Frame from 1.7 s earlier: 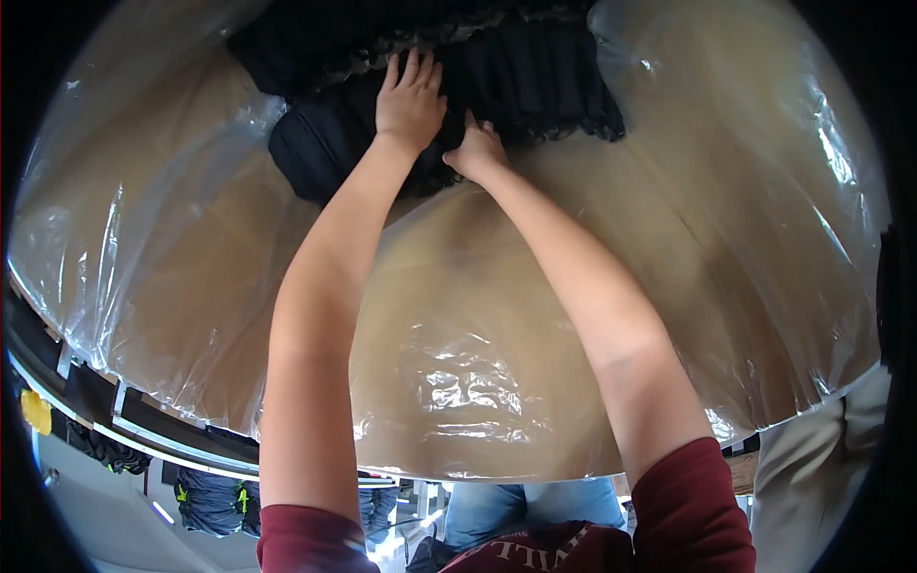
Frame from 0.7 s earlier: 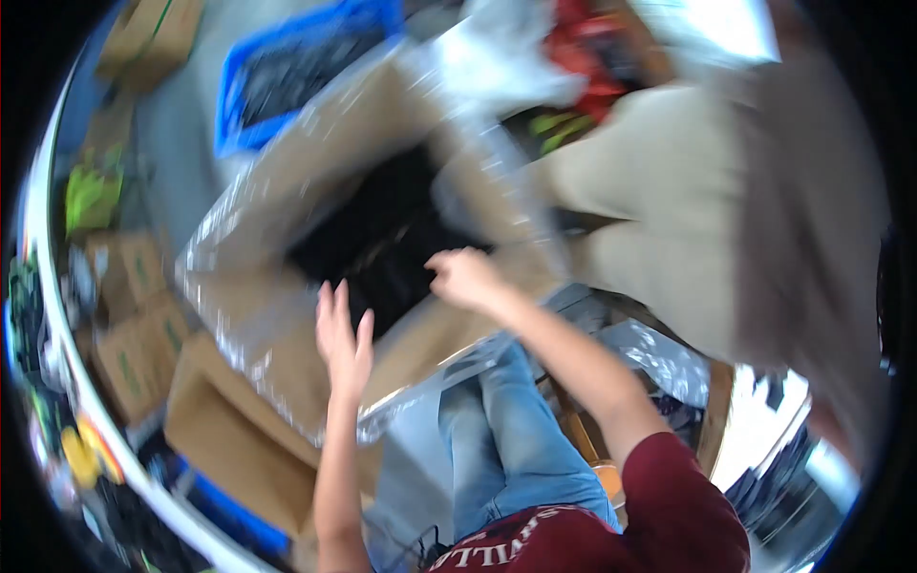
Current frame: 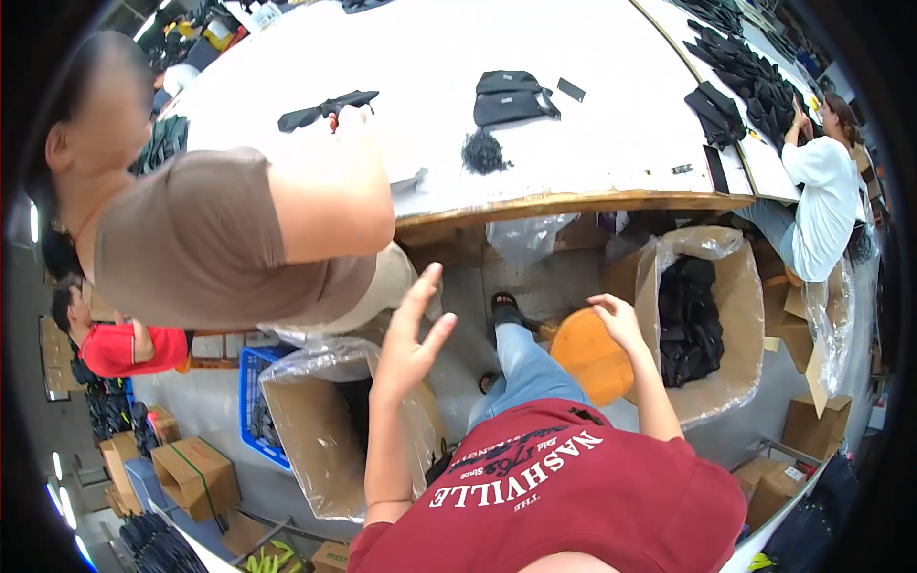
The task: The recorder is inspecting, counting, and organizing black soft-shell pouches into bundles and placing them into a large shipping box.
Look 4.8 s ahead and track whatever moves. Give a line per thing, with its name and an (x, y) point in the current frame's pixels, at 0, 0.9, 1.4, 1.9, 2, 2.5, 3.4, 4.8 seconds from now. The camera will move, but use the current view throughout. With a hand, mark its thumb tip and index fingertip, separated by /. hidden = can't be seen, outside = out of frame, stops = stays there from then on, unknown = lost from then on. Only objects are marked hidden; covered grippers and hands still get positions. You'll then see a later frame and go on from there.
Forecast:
left hand: (455, 324)/(438, 274) (547, 247)/(550, 245) (625, 127)/(624, 122) outside outside (607, 81)/(598, 65) (687, 278)/(671, 271) (739, 267)/(733, 265)
right hand: (595, 307)/(590, 301) (564, 173)/(569, 156) (632, 152)/(629, 150) (720, 135)/(736, 121) (727, 141)/(738, 123) (739, 165)/(749, 145) (671, 348)/(650, 367) (698, 322)/(688, 320)

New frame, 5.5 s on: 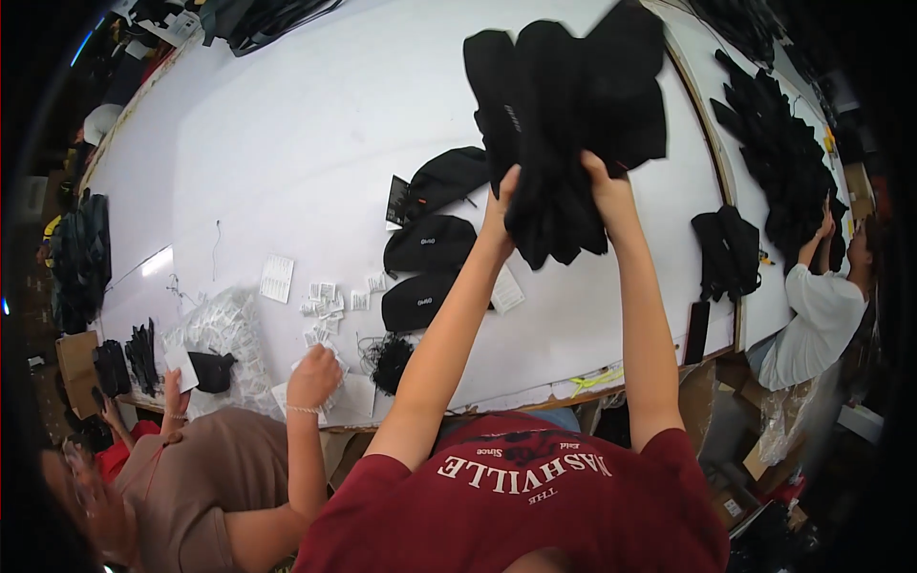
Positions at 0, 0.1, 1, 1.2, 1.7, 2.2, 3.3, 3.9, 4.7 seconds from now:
first bundle of black pouches: (562, 132) (546, 137) (474, 168) stops
second bundle of black pouches: hidden hidden hidden hidden (617, 388) (608, 376) (687, 431) (545, 149) (537, 153)
left hand: (521, 172)/(530, 163) (506, 164)/(512, 162) (700, 353)/(709, 338) (659, 429)/(661, 423) (646, 361)/(639, 336) (635, 369)/(627, 355) (698, 407)/(698, 384) (485, 148)/(496, 141) (433, 224)/(419, 215)
right hand: (578, 152)/(581, 153) (553, 144)/(560, 147) (685, 380)/(676, 370) (651, 455)/(652, 443) (628, 421)/(621, 436) (608, 386)/(597, 376) (661, 425)/(658, 407) (573, 139)/(577, 155) (615, 121)/(626, 124)

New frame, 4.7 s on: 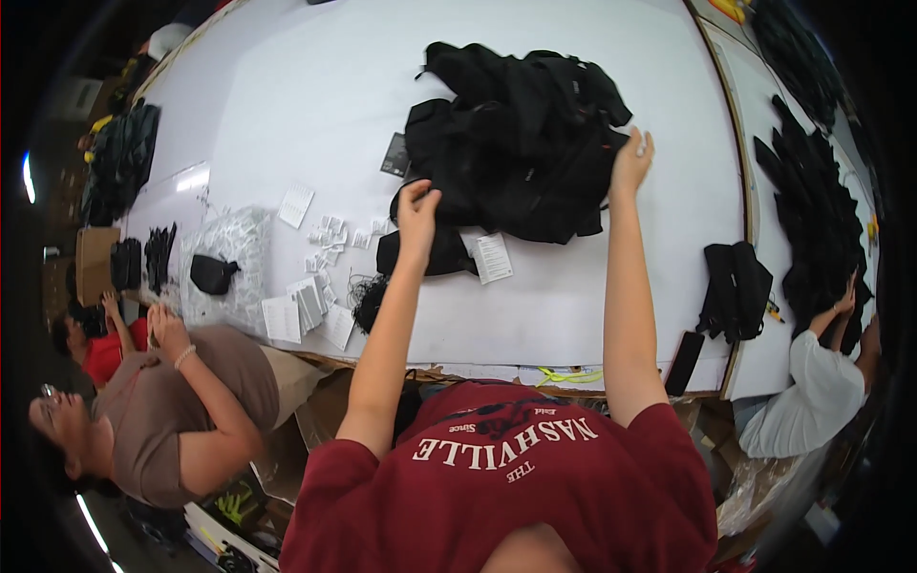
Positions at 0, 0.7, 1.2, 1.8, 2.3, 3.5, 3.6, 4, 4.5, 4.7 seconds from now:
second bundle of black pouches: (537, 140) (528, 118) stops
black zippered pouch: (426, 129) (407, 141) (408, 358) (432, 409) (429, 414) (358, 377) (349, 382) (344, 373) (391, 386) (397, 393)
dark gray hang tag: (396, 153) (365, 152) (393, 349) (391, 401) (531, 435) (414, 431) (422, 442) (386, 436) hidden hidden
left hand: (431, 191)/(422, 181) (352, 168)/(359, 166) (342, 358)/(315, 333) (406, 413)/(410, 388) (379, 439)/(379, 415) (296, 409)/(283, 411) (273, 409)/(258, 408) (334, 414)/(322, 410) (365, 430)/(362, 423) (354, 443)/(347, 429)
right hand: (626, 124)/(641, 132) (506, 174)/(488, 169) (377, 366)/(372, 350) (368, 441)/(346, 405) (498, 472)/(494, 429) (389, 401)/(382, 391) (394, 401)/(387, 391) (357, 411)/(355, 402) (397, 400)/(399, 392) (438, 412)/(406, 386)

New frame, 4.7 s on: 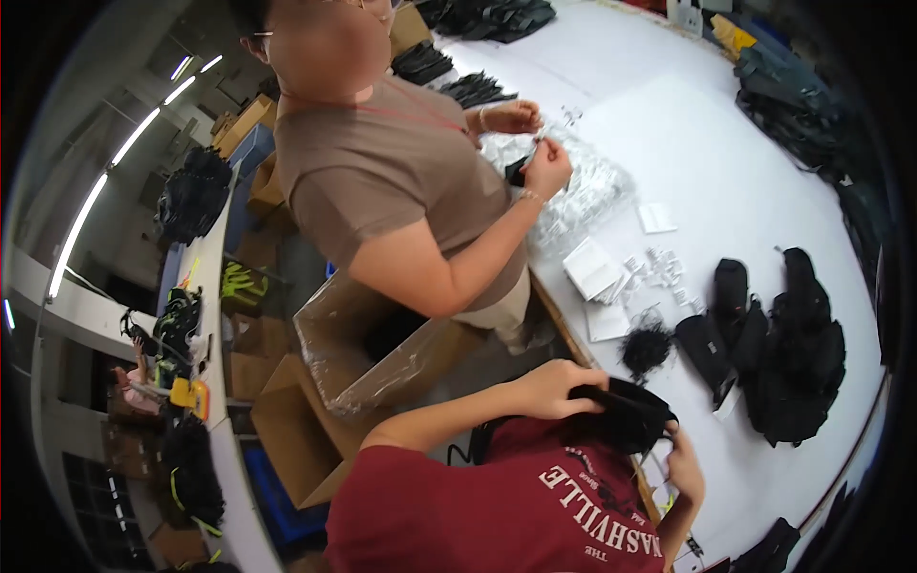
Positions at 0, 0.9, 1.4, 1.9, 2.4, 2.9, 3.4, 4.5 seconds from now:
black zippered pouch: (625, 414) (637, 419) (648, 419) (660, 388) (644, 386) (684, 367) (684, 331) (668, 377)
dark gray hang tag: hidden (755, 388) (753, 428) hidden hidden hidden hidden hidden
left hand: (589, 414)/(594, 399) (614, 420)/(616, 407) (629, 420)/(632, 403) (645, 382)/(659, 381) (657, 272)/(652, 257) (702, 305)/(707, 299) (681, 285)/(688, 293) (703, 337)/(704, 354)
right hand: (653, 456)/(652, 418) (758, 396)/(745, 387) (754, 438)/(736, 441) (667, 387)/(669, 392) (648, 412)/(655, 417) (680, 395)/(687, 395) (680, 373)/(689, 371) (719, 373)/(728, 372)

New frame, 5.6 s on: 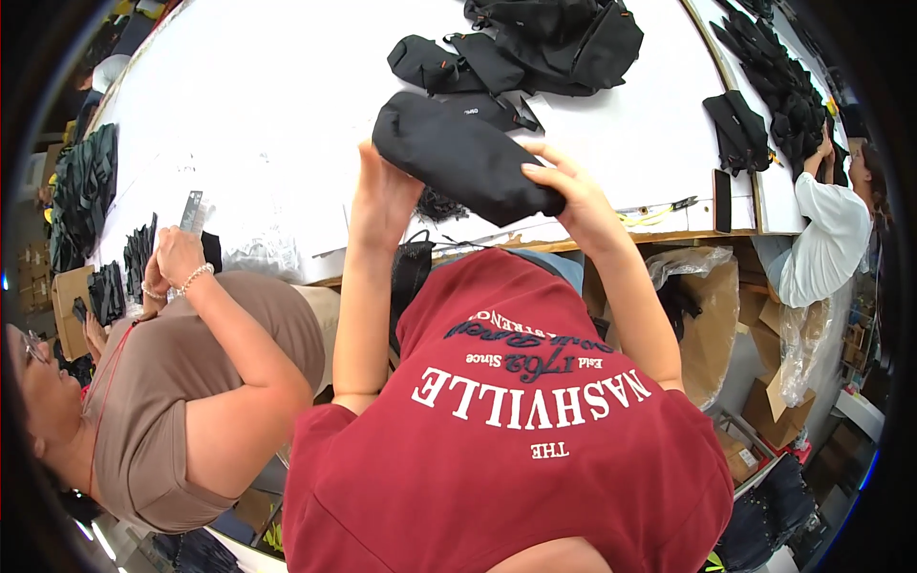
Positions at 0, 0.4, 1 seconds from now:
black zippered pouch: (461, 158) (484, 202) (614, 146)
left hand: (391, 140)/(396, 106) (450, 204)/(423, 160) (370, 187)/(358, 176)
right hand: (526, 168)/(511, 154) (569, 183)/(542, 156) (617, 177)/(623, 159)

